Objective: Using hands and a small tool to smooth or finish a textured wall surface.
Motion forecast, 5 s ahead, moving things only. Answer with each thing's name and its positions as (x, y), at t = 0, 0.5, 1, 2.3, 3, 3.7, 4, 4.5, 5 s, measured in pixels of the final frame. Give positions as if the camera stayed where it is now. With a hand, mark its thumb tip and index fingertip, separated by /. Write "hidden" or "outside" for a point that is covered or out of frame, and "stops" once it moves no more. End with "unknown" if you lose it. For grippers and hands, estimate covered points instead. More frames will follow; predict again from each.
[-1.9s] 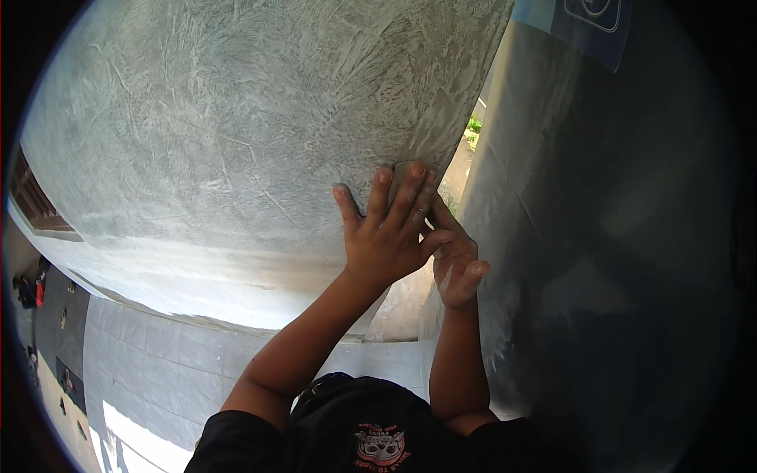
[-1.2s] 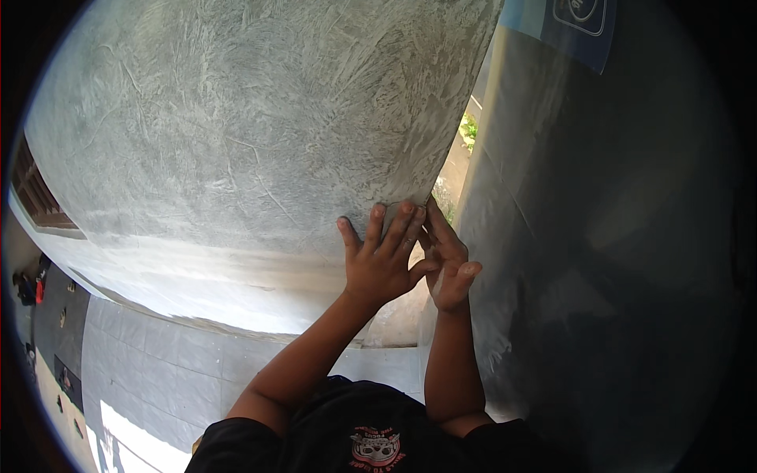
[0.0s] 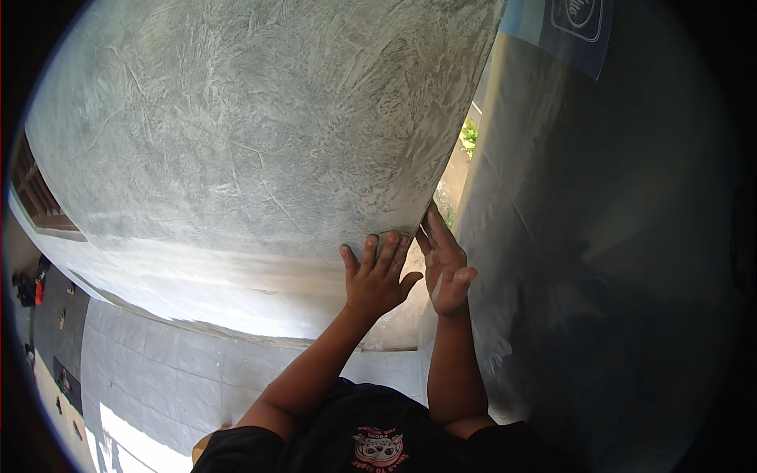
small grey piece of sandpaper: (383, 240) (401, 222) (409, 220) (399, 224) (394, 206) (394, 226) (394, 212) (386, 237) (393, 224)
left hand: (420, 268)/(404, 229) (400, 241)/(401, 216) (387, 247)/(360, 204) (297, 236)/(262, 199) (352, 229)/(331, 170) unknown

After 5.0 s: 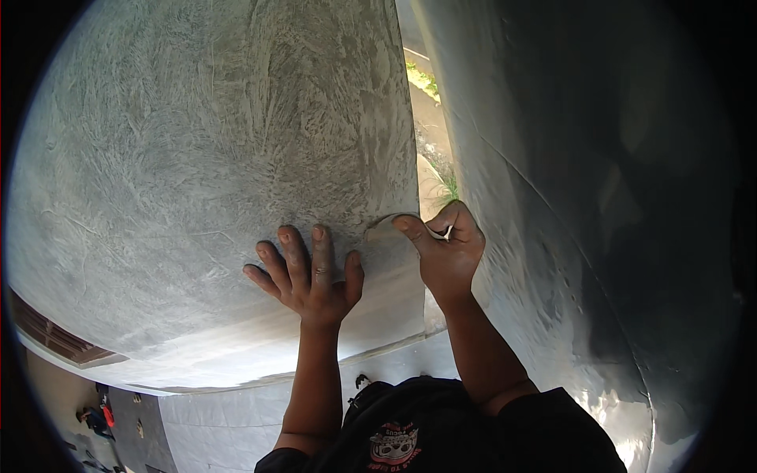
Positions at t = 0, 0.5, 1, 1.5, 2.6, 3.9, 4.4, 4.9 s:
small grey piece of sandpaper: (394, 225) (393, 184) (388, 219) (394, 230) (390, 244) (405, 205) (395, 189) (402, 216)
right hand: (398, 219)/(433, 233) (400, 191)/(442, 210) (398, 217)/(435, 235) (401, 224)/(434, 240) (388, 235)/(422, 245) (410, 202)/(443, 218) (407, 190)/(445, 210) (411, 216)/(446, 230)

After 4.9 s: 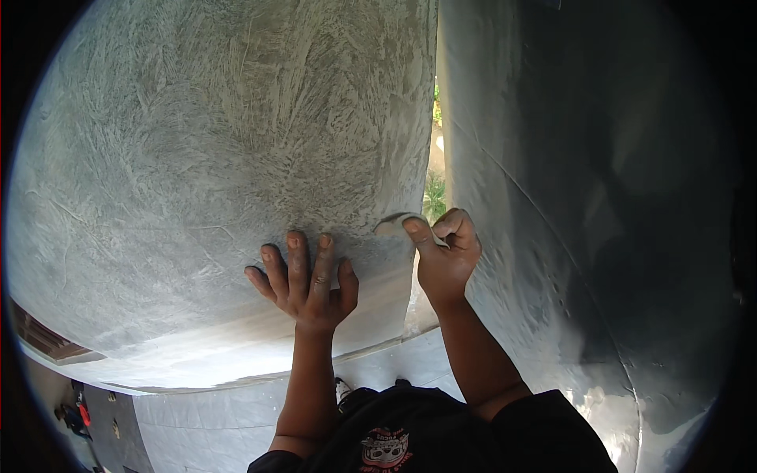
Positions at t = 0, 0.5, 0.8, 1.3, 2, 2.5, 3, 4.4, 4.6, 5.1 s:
small grey piece of sandpaper: (400, 222) (406, 261) (401, 242) (402, 268) (398, 226) (399, 261) (392, 252) (379, 237) (383, 208) (388, 194)
right hand: (408, 222)/(442, 237) (407, 253)/(435, 264) (402, 245)/(434, 257) (403, 261)/(430, 269) (401, 235)/(434, 247) (399, 253)/(428, 267) (396, 246)/(428, 260) (388, 231)/(421, 249) (395, 207)/(432, 227) (401, 200)/(438, 224)

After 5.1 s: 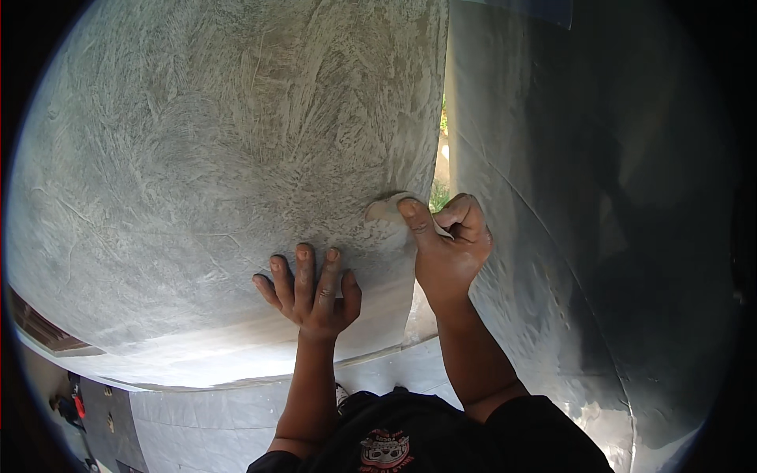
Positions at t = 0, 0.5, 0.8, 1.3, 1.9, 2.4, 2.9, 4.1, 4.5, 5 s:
small grey piece of sandpaper: (393, 207) (382, 259) (393, 218) (383, 254) (385, 206) (388, 239) (382, 255) (383, 230) (384, 209) (389, 203)
right hand: (405, 213)/(440, 238) (387, 254)/(419, 271) (396, 229)/(430, 247) (387, 247)/(421, 261) (388, 217)/(425, 236) (395, 241)/(428, 256) (391, 246)/(423, 260) (392, 228)/(428, 242) (390, 212)/(428, 230) (397, 208)/(436, 229)

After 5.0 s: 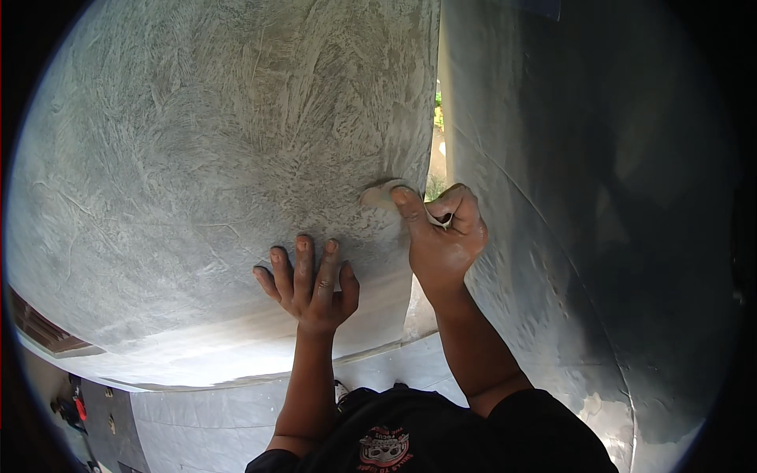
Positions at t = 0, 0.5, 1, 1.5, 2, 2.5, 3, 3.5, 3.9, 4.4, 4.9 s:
small grey piece of sandpaper: (386, 194) (374, 243) (377, 226) (386, 186) (372, 237) (377, 226) (400, 188) (395, 229) (392, 239) (398, 222) (394, 207)
right hand: (393, 198)/(432, 219) (374, 244)/(407, 258) (386, 219)/(420, 237) (390, 198)/(428, 221) (380, 229)/(413, 245) (390, 220)/(423, 236) (408, 196)/(442, 218) (403, 224)/(435, 246) (402, 228)/(433, 247) (405, 216)/(437, 236) (405, 208)/(442, 227)

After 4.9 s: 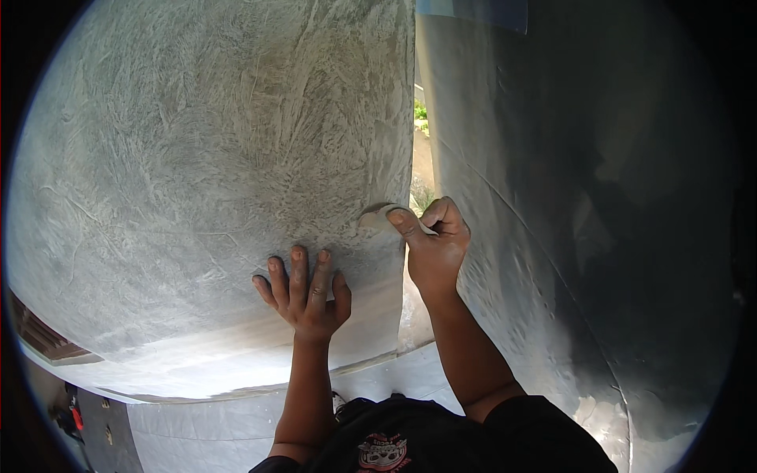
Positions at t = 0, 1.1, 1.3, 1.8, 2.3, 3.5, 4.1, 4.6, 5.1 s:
small grey piece of sandpaper: (383, 216) (387, 205) (392, 244) (384, 207) (388, 206) (393, 241) (393, 217) (388, 245) (378, 208)
right hand: (394, 218)/(430, 235) (396, 206)/(431, 226) (396, 237)/(425, 254) (395, 206)/(429, 225) (396, 214)/(429, 232) (395, 229)/(426, 245) (397, 216)/(428, 235) (393, 238)/(423, 252) (386, 207)/(423, 220)

